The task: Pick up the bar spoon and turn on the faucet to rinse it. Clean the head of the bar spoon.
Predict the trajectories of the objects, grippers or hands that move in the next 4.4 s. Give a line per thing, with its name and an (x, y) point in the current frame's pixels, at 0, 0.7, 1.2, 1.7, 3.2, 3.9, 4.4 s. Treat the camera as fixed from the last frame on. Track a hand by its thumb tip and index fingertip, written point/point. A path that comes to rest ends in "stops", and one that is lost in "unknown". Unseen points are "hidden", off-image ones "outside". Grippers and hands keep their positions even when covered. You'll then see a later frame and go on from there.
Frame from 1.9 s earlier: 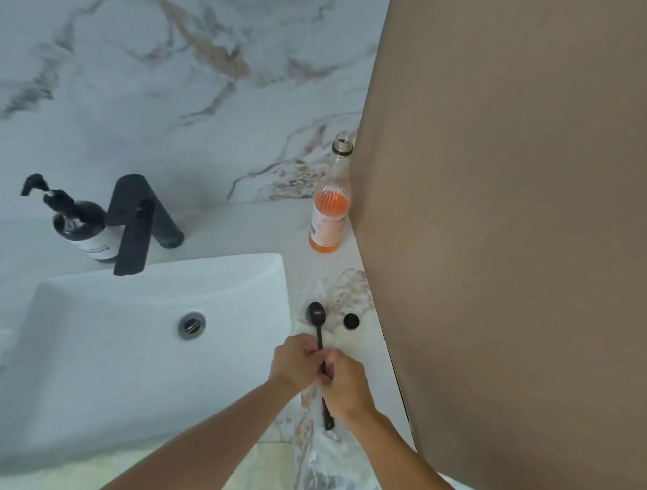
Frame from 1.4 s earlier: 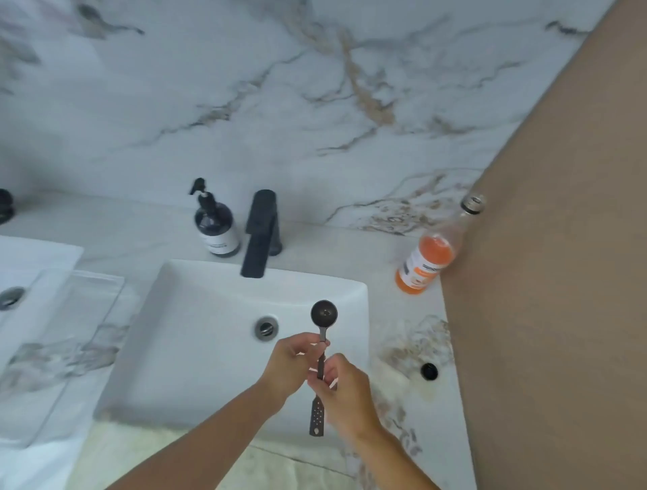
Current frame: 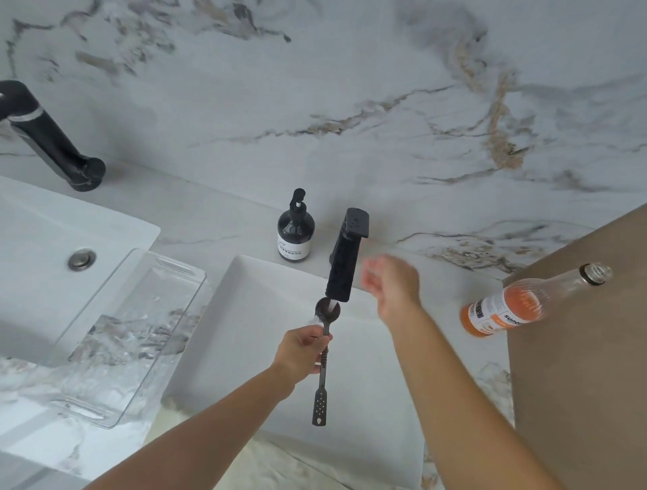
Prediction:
black long-handled bar spoon: (323, 362) (333, 371) (365, 353) (338, 316) (352, 353) (342, 321) (359, 360)
left hand: (327, 340)/(332, 343) (329, 320)/(348, 314) (329, 310)/(343, 304) (329, 318)/(340, 318) (334, 271)/(333, 294) (342, 285)/(336, 299) (344, 296)/(339, 299)
right hand: (375, 267)/(372, 261) (323, 319)/(313, 304) (335, 303)/(342, 325) (335, 309)/(349, 343) (335, 315)/(336, 328) (349, 324)/(349, 345) (344, 329)/(341, 345)

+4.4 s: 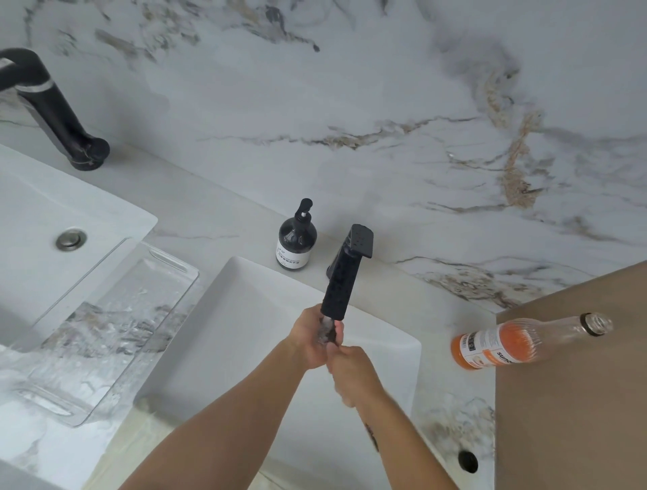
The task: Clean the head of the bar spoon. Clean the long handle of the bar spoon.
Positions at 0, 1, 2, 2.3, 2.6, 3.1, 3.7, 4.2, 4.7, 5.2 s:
black long-handled bar spoon: (346, 382) (361, 362) (345, 351) (333, 352) (317, 364) (362, 338) (340, 327) (315, 337) (335, 336) (338, 368)
left hand: (338, 313)/(333, 316) (329, 299)/(338, 307) (306, 333)/(312, 341) (306, 331)/(317, 333) (300, 317)/(321, 311) (313, 344)/(322, 347) (303, 351)/(322, 344) (274, 353)/(286, 347) (300, 312)/(310, 309) (321, 318)/(330, 322)
right hand: (335, 348)/(330, 365) (343, 346)/(341, 344) (352, 345)/(353, 368) (336, 344)/(340, 367) (318, 338)/(305, 360) (351, 319)/(361, 337) (323, 323)/(304, 328) (360, 315)/(345, 333) (362, 360)/(357, 362) (345, 400)/(342, 402)

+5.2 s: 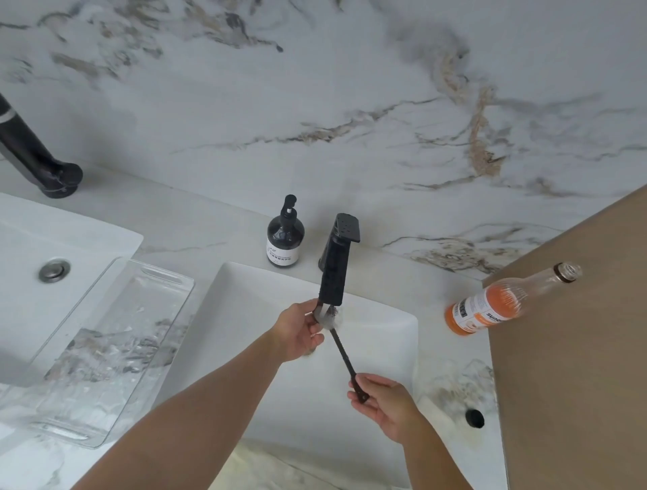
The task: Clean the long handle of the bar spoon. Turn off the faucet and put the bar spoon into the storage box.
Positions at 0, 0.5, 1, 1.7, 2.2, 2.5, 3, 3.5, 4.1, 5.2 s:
black long-handled bar spoon: (343, 353) (339, 364) (336, 376) (369, 342) (405, 328) (371, 302) (361, 327) (319, 316) (192, 292) (121, 332)
left hand: (320, 308)/(329, 310) (328, 308)/(339, 311) (311, 311)/(332, 317) (375, 277)/(399, 283) (424, 240)/(452, 260) (346, 204)/(382, 216) (380, 296)/(413, 269) (313, 350)/(362, 309) (143, 356)/(180, 370) (130, 304)/(146, 267)
right hand: (354, 381)/(351, 383) (385, 300)/(387, 278) (364, 306)/(366, 278) (362, 300)/(368, 343) (389, 284)/(397, 331) (381, 321)/(371, 373) (335, 366)/(330, 358) (290, 307)/(293, 296) (236, 239)/(219, 220) (97, 379)/(101, 382)

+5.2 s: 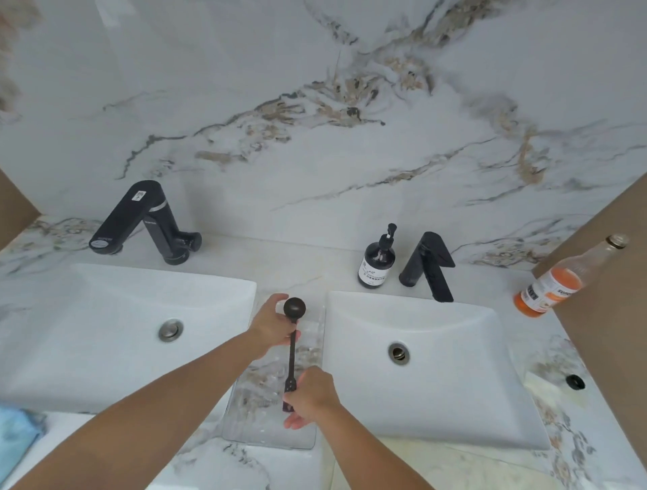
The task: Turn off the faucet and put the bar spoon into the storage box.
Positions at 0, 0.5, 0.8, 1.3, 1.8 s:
black long-handled bar spoon: (292, 355) (287, 366) (282, 371) stops
left hand: (292, 331)/(291, 300) (288, 339)/(284, 330) (283, 345)/(281, 338) (276, 349)/(284, 348) (276, 343)/(278, 343)
right hand: (285, 396)/(292, 397) (284, 413)/(288, 396) unknown

